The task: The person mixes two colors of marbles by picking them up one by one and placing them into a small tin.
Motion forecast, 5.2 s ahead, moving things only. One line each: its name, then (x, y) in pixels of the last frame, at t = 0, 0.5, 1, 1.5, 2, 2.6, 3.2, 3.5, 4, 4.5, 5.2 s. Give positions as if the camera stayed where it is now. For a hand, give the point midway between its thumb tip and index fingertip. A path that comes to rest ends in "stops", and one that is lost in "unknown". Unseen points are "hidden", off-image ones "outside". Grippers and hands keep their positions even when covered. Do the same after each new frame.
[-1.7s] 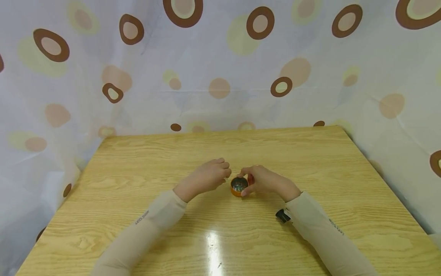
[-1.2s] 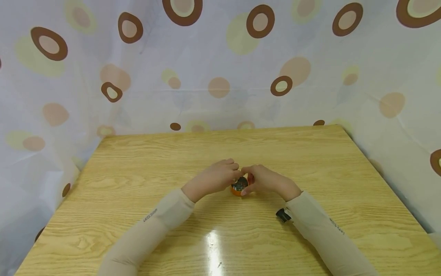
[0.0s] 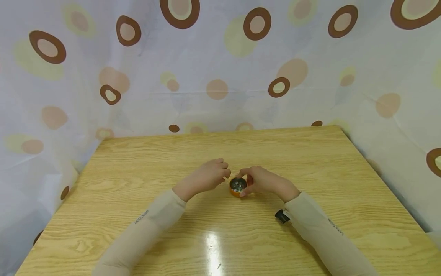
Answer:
green glass marble: hidden hidden hidden hidden hidden hidden hidden hidden (222, 179) (232, 182) (235, 183)
left hand: (230, 179) (221, 174) (212, 175) (208, 180) (206, 182) (203, 183) (205, 177) (210, 172) (227, 177) (236, 181) (241, 182)

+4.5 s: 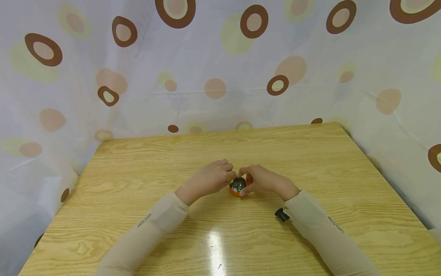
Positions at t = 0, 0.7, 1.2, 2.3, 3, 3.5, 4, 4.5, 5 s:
green glass marble: hidden hidden hidden hidden (198, 177) (199, 177) (199, 177) (212, 179) (226, 181)
left hand: (235, 180) (240, 181) (234, 180) (213, 170) (204, 176) (203, 179) (203, 179) (215, 177) (231, 180)

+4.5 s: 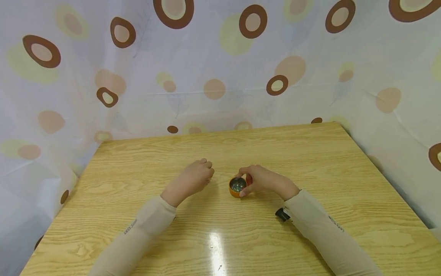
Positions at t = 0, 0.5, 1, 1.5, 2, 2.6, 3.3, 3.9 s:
green glass marble: (212, 180) (226, 182) (233, 182) (233, 183) hidden hidden hidden hidden
left hand: (215, 178) (230, 181) (236, 180) (236, 180) (229, 174) (216, 172) (208, 176) (207, 180)

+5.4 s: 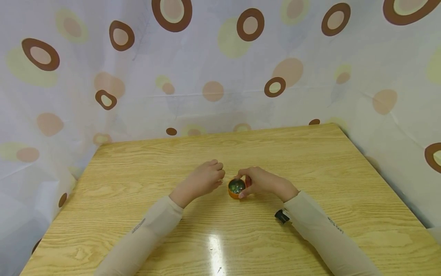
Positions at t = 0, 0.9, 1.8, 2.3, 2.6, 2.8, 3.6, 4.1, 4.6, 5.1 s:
green glass marble: (221, 182) (232, 185) hidden hidden hidden hidden hidden hidden hidden hidden
amber glass marble: (205, 182) (205, 182) (205, 182) (205, 182) (205, 182) (205, 182) (207, 182) (219, 183) (233, 185) (234, 186)
left hand: (226, 180) (236, 182) (225, 175) (216, 175) (213, 177) (213, 179) (213, 181) (222, 181) (237, 183) (240, 184)

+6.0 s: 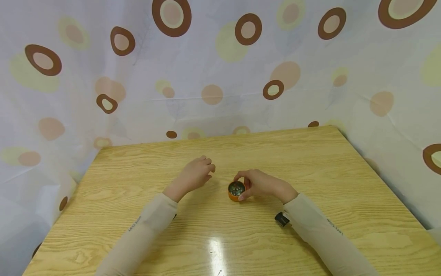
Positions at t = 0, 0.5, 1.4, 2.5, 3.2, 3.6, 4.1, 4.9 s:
yellow-green glass marble: hidden (201, 181) (202, 179) (233, 185) (232, 185) hidden hidden hidden
left hand: (217, 174) (207, 178) (208, 180) (238, 182) (235, 181) (230, 178) (220, 176) (211, 174)

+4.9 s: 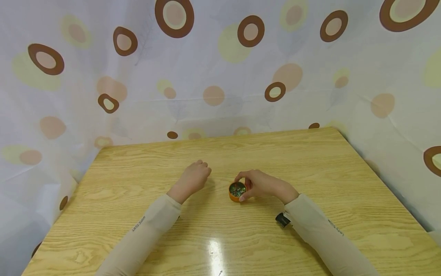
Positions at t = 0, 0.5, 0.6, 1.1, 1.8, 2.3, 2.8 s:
yellow-green glass marble: hidden hidden hidden (206, 180) (218, 182) (229, 184) (236, 188)
left hand: (212, 175) (210, 178) (210, 179) (209, 178) (220, 178) (232, 181) (239, 185)

